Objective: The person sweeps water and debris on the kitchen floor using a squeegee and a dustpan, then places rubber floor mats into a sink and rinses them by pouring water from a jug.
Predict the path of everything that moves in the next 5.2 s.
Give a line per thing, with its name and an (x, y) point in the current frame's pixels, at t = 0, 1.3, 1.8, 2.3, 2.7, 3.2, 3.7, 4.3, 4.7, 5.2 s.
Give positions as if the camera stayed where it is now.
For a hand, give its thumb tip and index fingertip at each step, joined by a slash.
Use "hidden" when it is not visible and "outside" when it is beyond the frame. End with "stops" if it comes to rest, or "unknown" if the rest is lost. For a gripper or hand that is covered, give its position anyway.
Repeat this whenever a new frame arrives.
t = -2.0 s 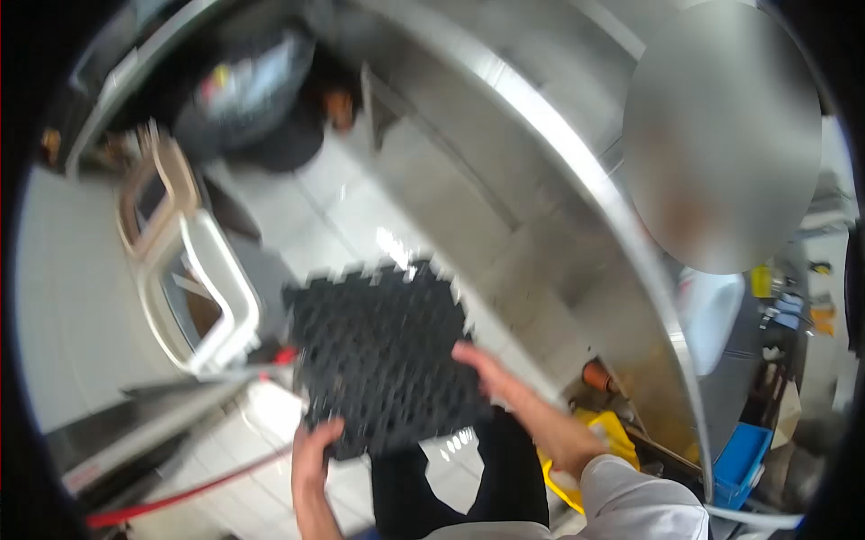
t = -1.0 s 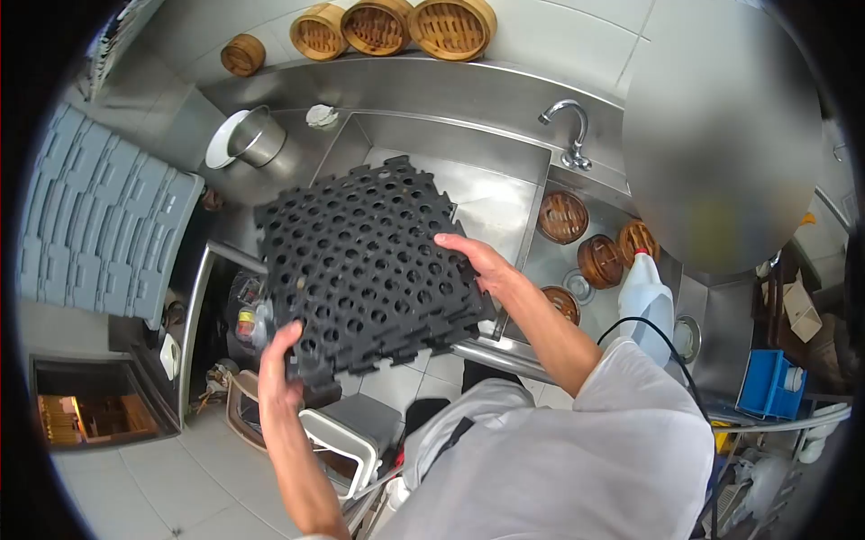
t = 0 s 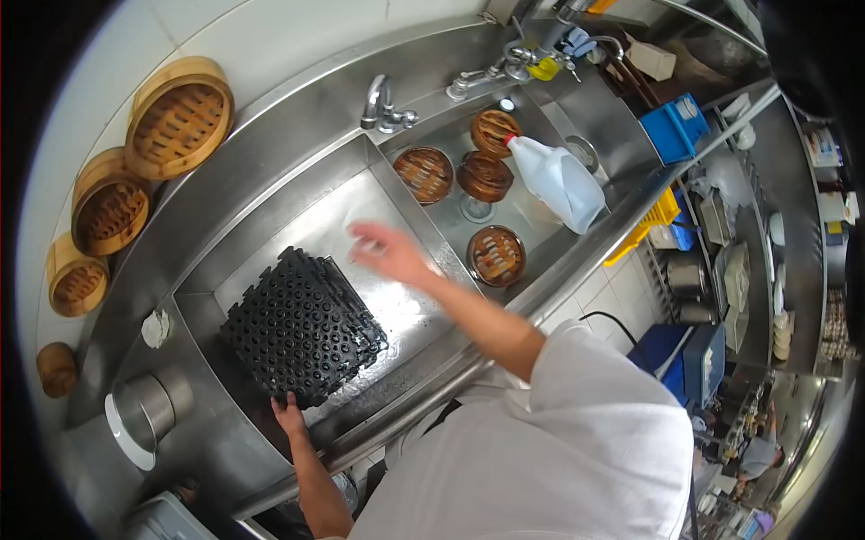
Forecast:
black perforated rubber mat: hidden hidden hidden hidden hidden hidden hidden hidden (294, 314) (253, 323)
cut-open plastic jug with red cap: (558, 182) (474, 148) (468, 165) (468, 161) (472, 189) (502, 192) (486, 225) (399, 264) (446, 232) (336, 268)
curved chrome faucet spout: (377, 94) (377, 94) (388, 79) (428, 78) (419, 78) (417, 69) stops
left hand: (289, 391)/(275, 390) (336, 359)/(321, 370) (396, 129)/(354, 105) (461, 114)/(451, 106) (428, 122)/(422, 118) (444, 167)/(435, 158) (391, 280)/(389, 276) (334, 349)/(320, 374) (318, 358)/(308, 371) (276, 362)/(274, 360)
right hand: (361, 255)/(360, 229) (521, 133)/(532, 115) (493, 188)/(508, 160) (478, 180)/(497, 144) (496, 195)/(499, 159) (545, 198)/(539, 175) (546, 227)/(533, 187) (451, 264)/(448, 227) (499, 231)/(497, 196) (354, 275)/(352, 228)

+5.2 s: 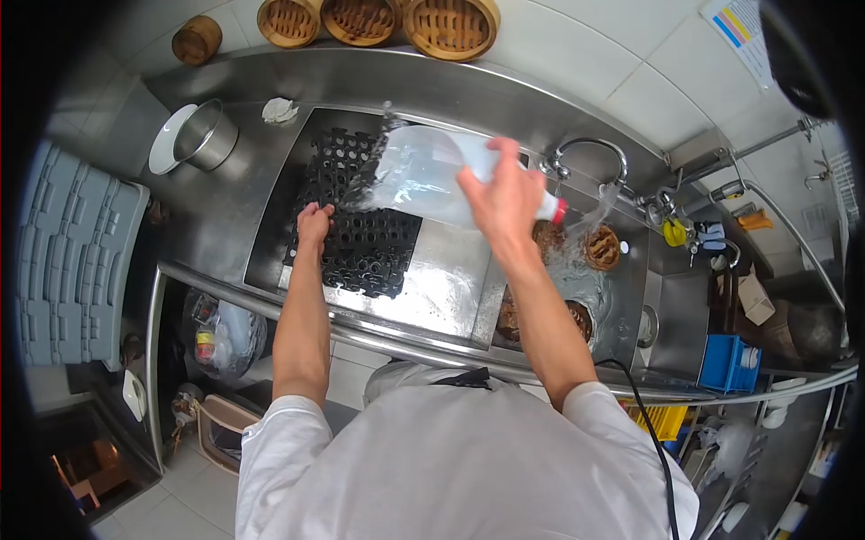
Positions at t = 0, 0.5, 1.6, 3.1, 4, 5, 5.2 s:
black perforated rubber mat: (338, 182) (354, 194) (346, 211) (348, 216) (348, 216) (346, 199) (354, 202)
cut-open plastic jug with red cap: (453, 175) (496, 148) (595, 278) (589, 318) stops
wooden chopstick: hidden hidden hidden hidden (293, 208) (324, 208) (313, 206)
left hand: (330, 207)/(330, 206) (317, 205)/(314, 199) (296, 238)/(291, 236) (179, 391)/(180, 395) (272, 271)/(270, 263) (294, 212)/(293, 203) (297, 216)/(298, 205)
right hand: (470, 173)/(496, 151) (525, 136)/(553, 120) (589, 272)/(608, 241) (297, 94)/(326, 78) (285, 253)/(282, 251) (344, 226)/(344, 222) (329, 218)/(331, 216)

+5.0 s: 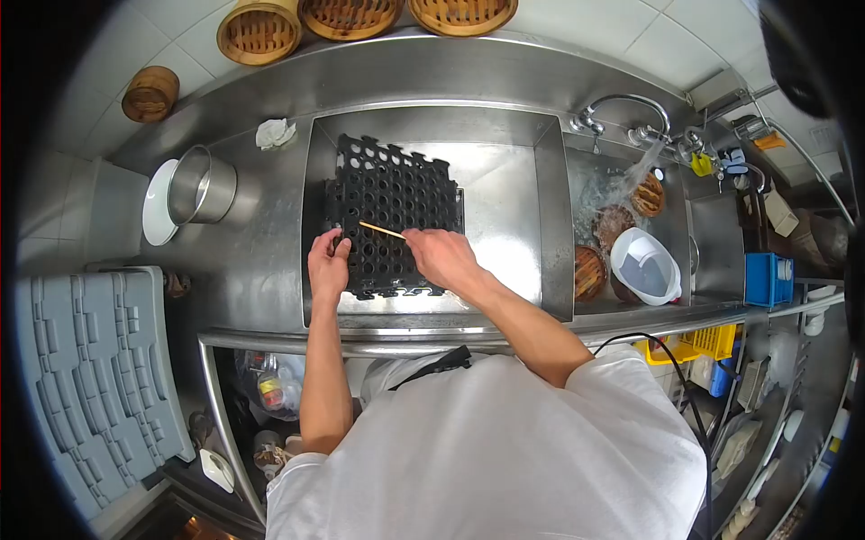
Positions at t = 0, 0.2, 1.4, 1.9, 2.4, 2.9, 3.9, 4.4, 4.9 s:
black perforated rubber mat: (392, 209) (404, 210) (430, 209) (448, 210) (415, 214) (432, 223) (469, 208) (457, 212) (504, 188)
cut-open plastic jug with red cap: (645, 266) (645, 266) (645, 266) (645, 266) (645, 266) (645, 266) (642, 241) (612, 227) (621, 226)
wooden chopstick: (385, 231) (370, 228) (434, 182) (450, 176) (554, 134) (309, 173) (257, 211) stops
left hand: (347, 242)/(340, 232) (353, 247)/(349, 234) (396, 190)/(397, 179) (438, 179)/(440, 169) (363, 199)/(363, 193) (387, 267)/(387, 262) (465, 202)/(457, 217) (460, 211)/(455, 219) (507, 201)/(490, 201)
right hand: (416, 245)/(412, 240) (394, 240)/(393, 236) (475, 223)/(474, 217) (488, 225)/(486, 221) (550, 194)/(549, 186) (330, 208)/(331, 186) (661, 240)/(676, 219) (650, 233)/(660, 218) (671, 227)/(681, 202)

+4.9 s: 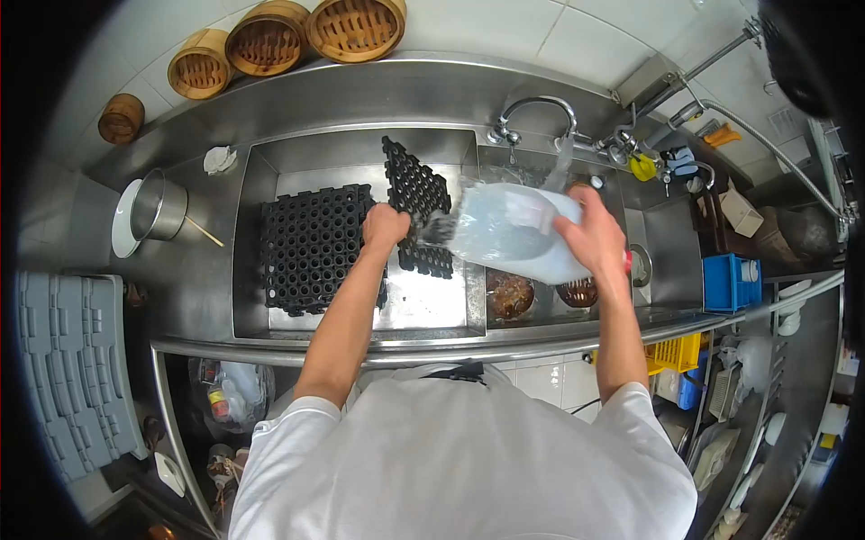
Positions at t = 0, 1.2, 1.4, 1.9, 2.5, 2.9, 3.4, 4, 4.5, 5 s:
black perforated rubber mat: (416, 205) (332, 184) (297, 218) (279, 394) (413, 384) (363, 394) stops
cut-open plastic jug with red cap: (527, 232) (573, 203) stops
left hand: (402, 215)/(390, 216) (297, 197)/(304, 203) (244, 280)/(253, 280) (322, 476)/(333, 469) (592, 468)/(593, 466) (565, 463)/(565, 460) (438, 480)/(439, 476) (446, 472)/(446, 468) (390, 470)/(387, 465) (288, 319)/(272, 312)
right hand: (563, 222)/(579, 195) (416, 209)/(402, 212) (378, 204)/(367, 204) (290, 438)/(282, 430) (402, 392)/(402, 387) (426, 403)/(430, 395) (393, 455)/(378, 447) (346, 248)/(342, 245) (379, 226)/(377, 231) (354, 271)/(360, 272)

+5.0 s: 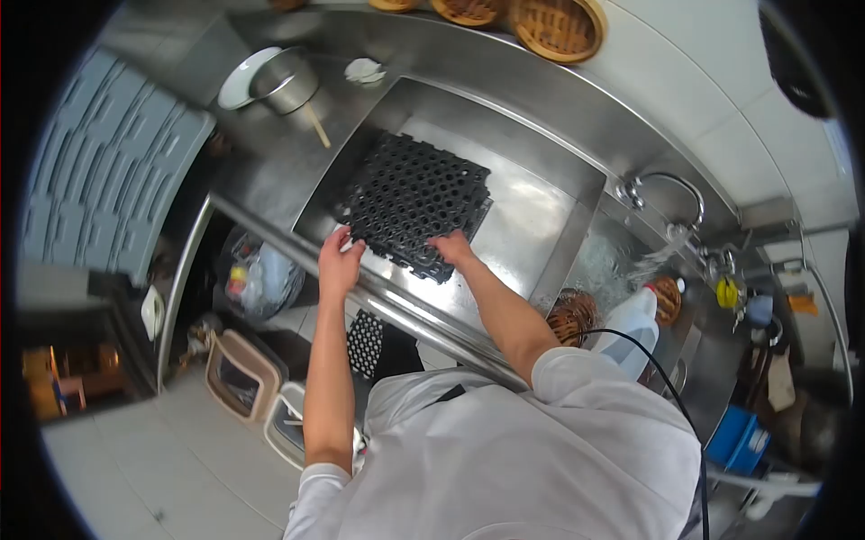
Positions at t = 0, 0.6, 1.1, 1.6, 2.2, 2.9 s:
stack of black rubber mats: (416, 202) (423, 207) (444, 205) (438, 206) (453, 219) (453, 219)
black perforated rubber mat: (416, 198) (420, 209) (437, 212) (442, 206) (455, 215) (442, 213)
cut-open plastic jug with red cap: (627, 332) (625, 335) (622, 325) (633, 281) (619, 255) (612, 263)
left hand: (358, 243)/(346, 229) (387, 201)/(360, 172) (416, 208)/(401, 197) (421, 201)/(411, 203) (472, 209)/(468, 209) (444, 207)/(441, 210)
right hand: (437, 237)/(442, 242) (654, 315)/(669, 324) (644, 295)/(657, 283) (646, 308)/(657, 319) (591, 280)/(619, 292) (625, 284)/(642, 295)

